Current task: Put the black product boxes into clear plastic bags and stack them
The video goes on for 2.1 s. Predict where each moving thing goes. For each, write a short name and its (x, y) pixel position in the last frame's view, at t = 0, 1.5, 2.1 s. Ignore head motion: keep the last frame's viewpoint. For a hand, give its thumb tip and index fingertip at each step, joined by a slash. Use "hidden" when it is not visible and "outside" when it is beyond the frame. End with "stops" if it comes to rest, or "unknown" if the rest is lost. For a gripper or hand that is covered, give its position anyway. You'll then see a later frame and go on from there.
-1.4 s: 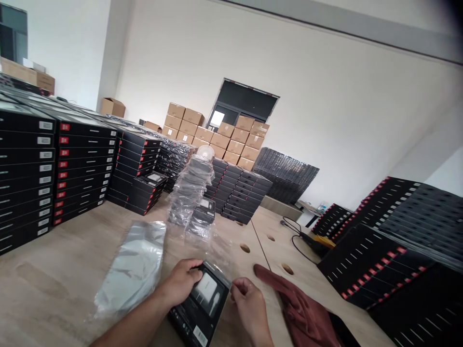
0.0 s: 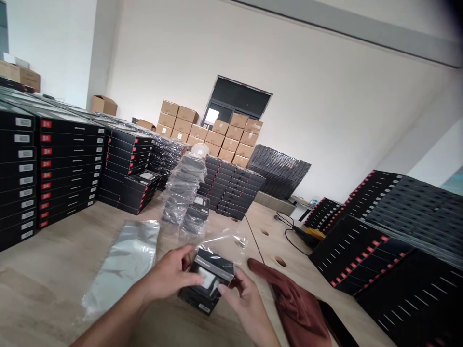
black product box in clear plastic bag: (208, 280) (228, 279) (214, 211)
left hand: (198, 283)/(199, 265) (209, 312)/(213, 275) (205, 272)/(202, 256)
right hand: (217, 285)/(216, 266) (243, 263)/(237, 264) (223, 211)/(217, 220)

